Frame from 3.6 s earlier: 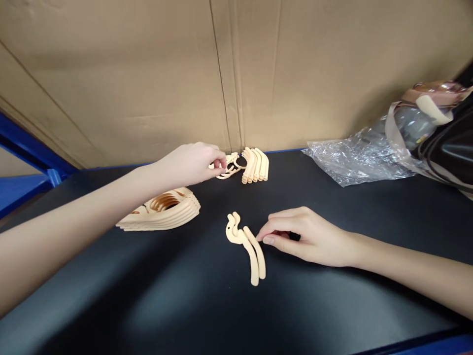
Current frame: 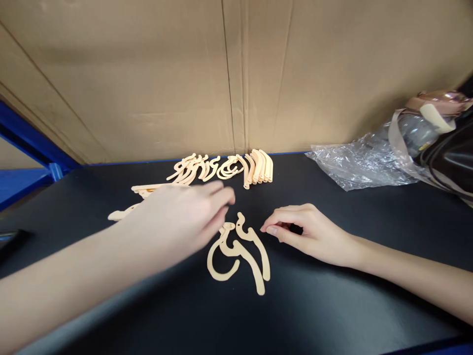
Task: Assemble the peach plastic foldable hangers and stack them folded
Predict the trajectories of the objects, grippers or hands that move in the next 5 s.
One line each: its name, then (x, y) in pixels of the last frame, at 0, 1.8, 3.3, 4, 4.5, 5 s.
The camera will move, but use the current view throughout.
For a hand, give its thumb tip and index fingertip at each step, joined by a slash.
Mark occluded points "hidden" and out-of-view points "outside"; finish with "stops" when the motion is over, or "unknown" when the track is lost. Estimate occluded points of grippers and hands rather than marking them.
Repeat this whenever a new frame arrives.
peach plastic hanger hook: (212, 262) (212, 262) (228, 272) (211, 269) (211, 268) (217, 269)
right hand: (268, 230)/(265, 236) (271, 222)/(269, 220) (262, 170)/(259, 163) (275, 213)/(274, 208) (275, 232)/(261, 221) (271, 289)/(252, 265)

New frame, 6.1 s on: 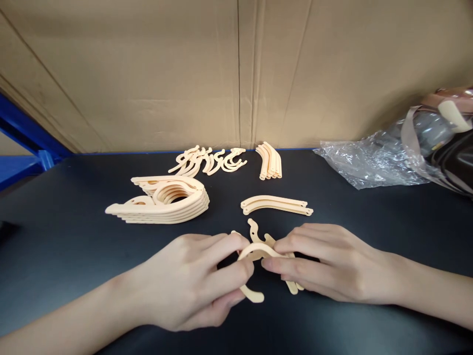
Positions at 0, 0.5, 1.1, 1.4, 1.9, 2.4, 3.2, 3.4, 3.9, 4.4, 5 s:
peach plastic hanger hook: (255, 248) (261, 246) (271, 243) (271, 253) (285, 211) (287, 194) (284, 203) (286, 203) (297, 196) (290, 246) (281, 286)
peach curved hanger arm: (276, 207) (276, 207) (276, 207) (276, 207) (276, 207) (276, 207) (275, 219) (277, 225) (287, 212) (287, 232) (283, 260)
left hand: (238, 284)/(248, 279) (249, 281)/(240, 259) (244, 276)/(253, 249) (250, 298)/(246, 274) (245, 263)/(258, 229) (254, 284)/(265, 254) (249, 256)/(254, 232) (250, 258)/(255, 229) (237, 244)/(253, 214) (240, 241)/(259, 208) (243, 248)/(274, 218)
right hand: (285, 269)/(263, 263) (294, 289)/(278, 287) (290, 310)/(276, 287) (293, 344)/(263, 263) (287, 278)/(284, 235) (283, 238)/(282, 210) (285, 254)/(277, 218) (286, 252)/(278, 217) (297, 257)/(289, 212) outside/(290, 280) outside/(280, 336)

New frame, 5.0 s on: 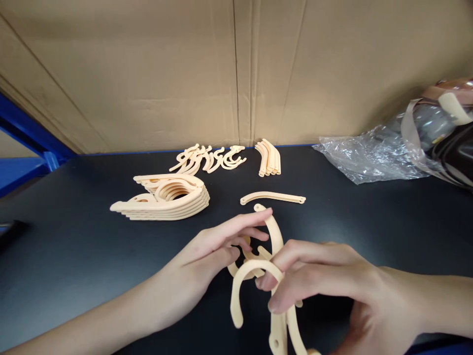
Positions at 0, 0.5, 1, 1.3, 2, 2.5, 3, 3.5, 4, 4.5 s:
peach plastic hanger hook: (276, 276) (287, 197) (284, 199) (302, 191) (295, 198) (292, 204) (286, 204) (286, 205) (290, 205) (288, 200)
peach curved hanger arm: (278, 251) (232, 224) (238, 248) (237, 239) (239, 244) (240, 245) (239, 242) (240, 242) (237, 241) (233, 243)
left hand: (241, 241)/(270, 213) (235, 231)/(237, 225) (246, 252)/(269, 231) (249, 248)/(269, 239) (248, 249)/(262, 239) (251, 253)/(269, 240) (249, 251)/(267, 240) (249, 251)/(268, 245) (248, 252)/(267, 244) (248, 249)/(264, 239)
right hand: outside/(274, 319) (284, 261)/(280, 220) (285, 254)/(282, 224) (282, 243)/(280, 228) (284, 227)/(280, 208) (286, 231)/(281, 215) (285, 238)/(285, 233) (285, 244)/(277, 236) (282, 242)/(276, 236) (285, 232)/(281, 227)

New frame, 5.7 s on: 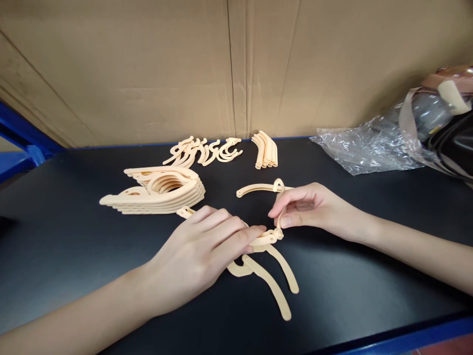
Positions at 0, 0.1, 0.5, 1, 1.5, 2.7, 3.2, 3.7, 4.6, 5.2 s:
peach plastic hanger hook: (282, 192) (281, 193) (285, 190) (291, 186) (291, 186) (272, 174) (270, 172) (266, 160) (233, 167) (245, 171)
peach curved hanger arm: (231, 232) (231, 232) (229, 231) (225, 231) (225, 229) (217, 218) (216, 218) (222, 229) (202, 258) (219, 255)
peach curved hanger arm: (268, 187) (268, 187) (268, 187) (268, 187) (268, 187) (268, 187) (268, 187) (268, 187) (291, 230) (290, 212)
left hand: (245, 240)/(261, 231) (244, 240)/(261, 231) (241, 240)/(260, 230) (240, 238)/(257, 225) (239, 237)/(255, 223) (236, 219)/(237, 211) (235, 217)/(235, 211) (232, 226)/(243, 209) (239, 206)/(248, 209) (251, 197)/(268, 209)
right hand: (280, 225)/(269, 218) (279, 226)/(269, 220) (277, 226)/(273, 225) (273, 221)/(274, 224) (271, 219)/(272, 224) unknown

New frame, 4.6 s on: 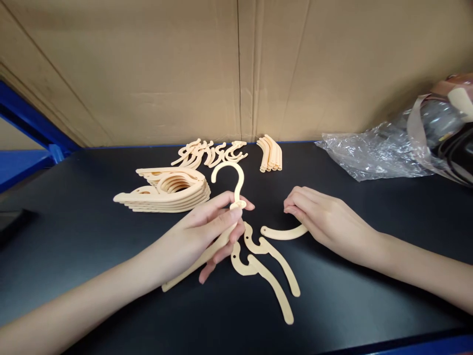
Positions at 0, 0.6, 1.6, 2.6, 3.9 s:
peach plastic hanger hook: (239, 171) (250, 174) (259, 181) (263, 187) (268, 190)
peach curved hanger arm: (207, 256) (223, 254) (221, 260) (221, 265) (227, 268)
peach curved hanger arm: (293, 234) (293, 216) (289, 225) (290, 230) (293, 242)
left hand: (243, 208)/(252, 211) (255, 200)/(271, 212) (262, 210)/(277, 219) (267, 219)/(279, 224) (271, 224)/(281, 227)
right hand: (290, 209)/(288, 217) (286, 223)/(290, 220) (286, 232)/(277, 223) (288, 233)/(282, 223) (291, 245)/(284, 243)

